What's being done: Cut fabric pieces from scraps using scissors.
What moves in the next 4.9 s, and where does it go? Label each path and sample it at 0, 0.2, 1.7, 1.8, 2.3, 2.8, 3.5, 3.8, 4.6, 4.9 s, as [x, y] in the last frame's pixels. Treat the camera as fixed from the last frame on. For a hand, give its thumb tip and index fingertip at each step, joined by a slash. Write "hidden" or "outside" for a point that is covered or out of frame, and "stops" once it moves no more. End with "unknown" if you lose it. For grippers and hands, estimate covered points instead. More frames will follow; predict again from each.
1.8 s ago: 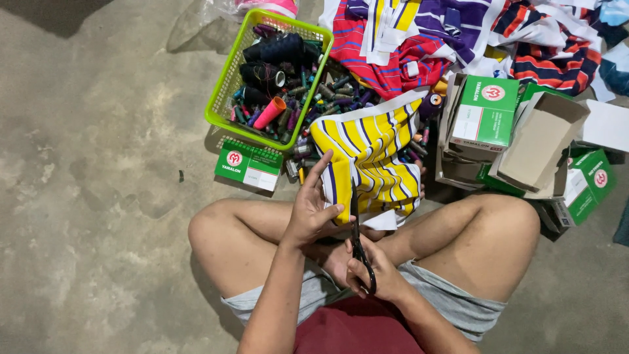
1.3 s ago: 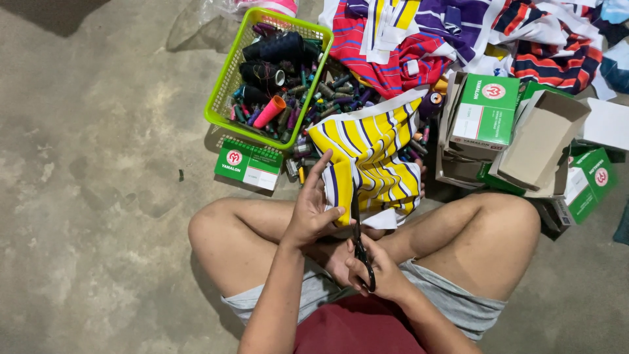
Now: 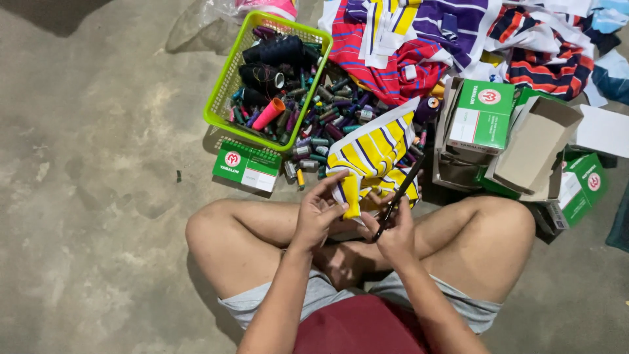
black scissors: [398, 198] [400, 186] [410, 220] [394, 241] [380, 259] [383, 257] [369, 249] stops
yellow striped fabric piece: [374, 165] [372, 169] [372, 174] [373, 173] [371, 175] [371, 177] stops
left hand: [351, 203]/[346, 171] [354, 214]/[356, 177] [358, 200]/[343, 150] [358, 199]/[343, 151] [353, 210]/[341, 154] [353, 215]/[345, 159] [356, 220]/[344, 162] [357, 221]/[346, 163] [359, 230]/[349, 167] [360, 231]/[352, 170]
right hand: [365, 211]/[385, 200] [364, 204]/[386, 192] [390, 250]/[388, 217] [391, 270]/[375, 241] [388, 287]/[362, 272] [395, 284]/[370, 277] [364, 278]/[362, 268] [361, 277]/[363, 269] [363, 272]/[364, 263] [366, 277]/[362, 264]

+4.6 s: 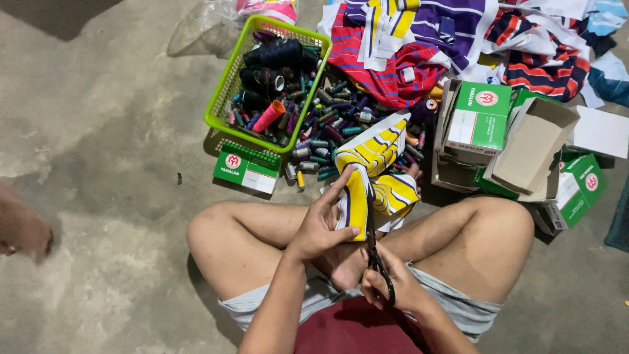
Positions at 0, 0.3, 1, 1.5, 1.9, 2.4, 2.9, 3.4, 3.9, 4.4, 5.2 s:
black scissors: [372, 251] [373, 249] [373, 248] [373, 249] [372, 249] [372, 249] [372, 259] [368, 258] [406, 232] [432, 110] [470, 201]
yellow striped fabric piece: [374, 179] [375, 180] [376, 182] [376, 182] [375, 182] [375, 182] [374, 180] [375, 182] [373, 186] [367, 170] [399, 179]
left hand: [362, 230]/[352, 168] [362, 231]/[354, 171] [360, 236]/[356, 175] [361, 237]/[356, 175] [360, 238]/[357, 176] [360, 238]/[357, 177] [354, 199]/[355, 179] [351, 208]/[352, 178] [351, 193]/[354, 165] [337, 134]/[341, 109] [386, 190]/[372, 151]
right hand: [365, 273]/[366, 264] [368, 277]/[364, 265] [371, 277]/[362, 264] [368, 278]/[359, 260] [365, 275]/[364, 266] [364, 273]/[365, 267] [364, 288]/[363, 273] [372, 288]/[356, 271] [374, 243]/[390, 234] [397, 133]/[413, 124] [421, 191]/[443, 183]

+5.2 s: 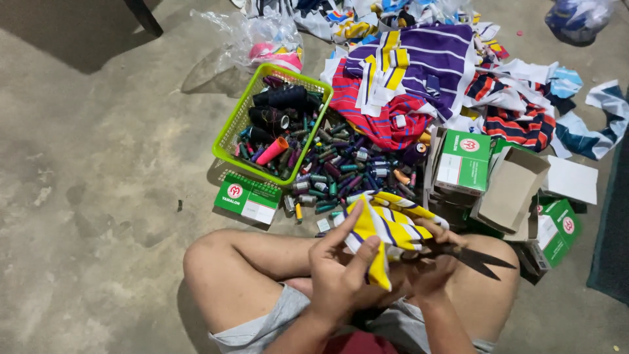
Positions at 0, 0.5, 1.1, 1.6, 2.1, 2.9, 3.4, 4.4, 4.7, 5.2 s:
black scissors: [452, 251] [505, 206] [410, 265] [369, 302] [365, 283] stops
yellow striped fabric piece: [387, 228] [402, 186] [379, 223] stops
left hand: [375, 241]/[363, 203] [376, 180]/[373, 154] [355, 250]/[358, 237] [354, 252]/[354, 229] [355, 255]/[356, 229] [356, 257]/[355, 228] [357, 257]/[355, 228] [357, 256]/[355, 228] [357, 256]/[355, 229] [354, 243]/[351, 225]
right hand: [407, 239]/[427, 233] [459, 199]/[476, 199] [395, 279]/[405, 261] [372, 312]/[356, 309] [365, 288]/[358, 296] [358, 286]/[354, 290] [356, 288]/[354, 290] stops

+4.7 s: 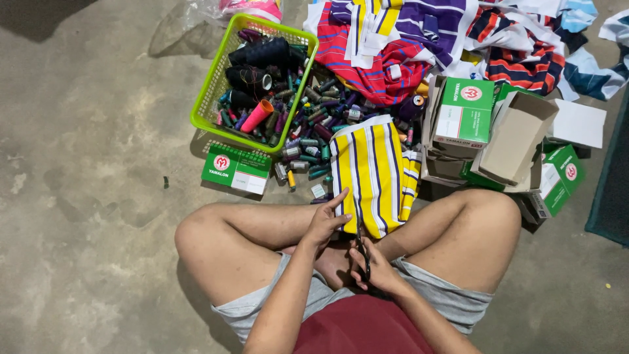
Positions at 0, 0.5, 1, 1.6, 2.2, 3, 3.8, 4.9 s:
black scissors: [361, 241] [359, 242] [359, 242] [360, 238] [356, 228] [356, 230] [357, 234] [378, 190]
left hand: [351, 217]/[348, 189] [347, 203]/[344, 185] [346, 198]/[353, 181] [348, 211]/[347, 183] [350, 213]/[347, 180] [351, 215]/[349, 181] [350, 214]/[349, 180] [359, 210]/[358, 182]
right hand: [350, 249]/[351, 249] [349, 252]/[352, 252] [350, 253]/[353, 253] [354, 244]/[353, 249] [347, 238]/[347, 240] [348, 237]/[347, 240] [346, 239]/[347, 237] [371, 209]/[379, 190]

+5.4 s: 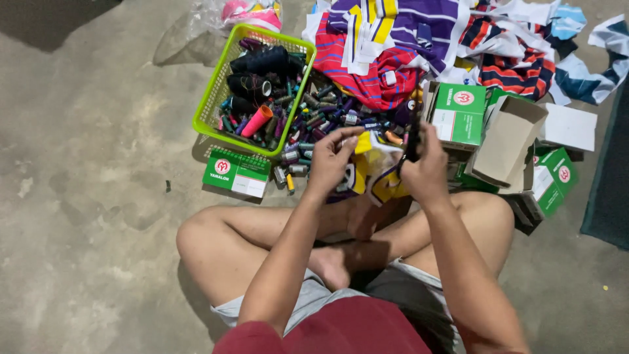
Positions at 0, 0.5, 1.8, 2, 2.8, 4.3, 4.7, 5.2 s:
black scissors: [415, 133] [381, 209] [389, 213] [414, 210] [382, 258] stops
yellow striped fabric piece: [371, 169] [362, 180] [366, 183] [373, 182] [376, 161] [370, 183] stops
left hand: [356, 142]/[364, 131] [352, 205]/[357, 190] [350, 203]/[358, 181] [363, 192]/[368, 158] [363, 182]/[369, 131] [364, 216]/[362, 151] [361, 224]/[368, 151] [363, 218]/[366, 154]
right hand: [393, 153]/[409, 129] [371, 229]/[381, 203] [370, 230]/[383, 205] [388, 222]/[405, 195] [388, 312]/[368, 259] [373, 302]/[364, 264] [369, 299]/[363, 266] [364, 295]/[362, 267]

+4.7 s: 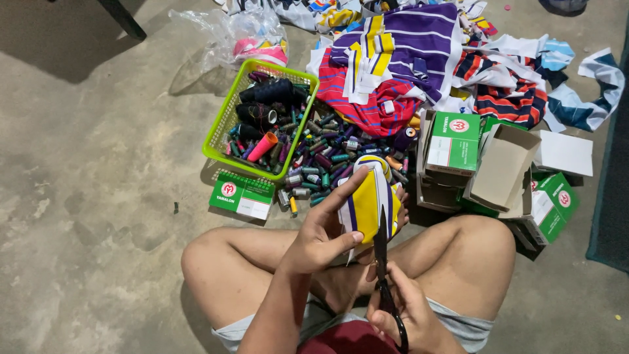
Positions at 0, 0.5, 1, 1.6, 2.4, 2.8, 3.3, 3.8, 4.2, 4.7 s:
yellow striped fabric piece: [370, 201] [368, 202] [368, 203] [370, 209] [372, 209] [372, 210] [369, 209] [373, 216] [371, 199] [367, 202]
left hand: [360, 238]/[366, 171] [362, 233]/[365, 174] [362, 236]/[366, 175] [361, 241]/[368, 184] [360, 245]/[368, 188] [357, 245]/[367, 189] [359, 245]/[367, 190] [370, 210]/[391, 195] [362, 209]/[380, 186] [351, 208]/[371, 193]

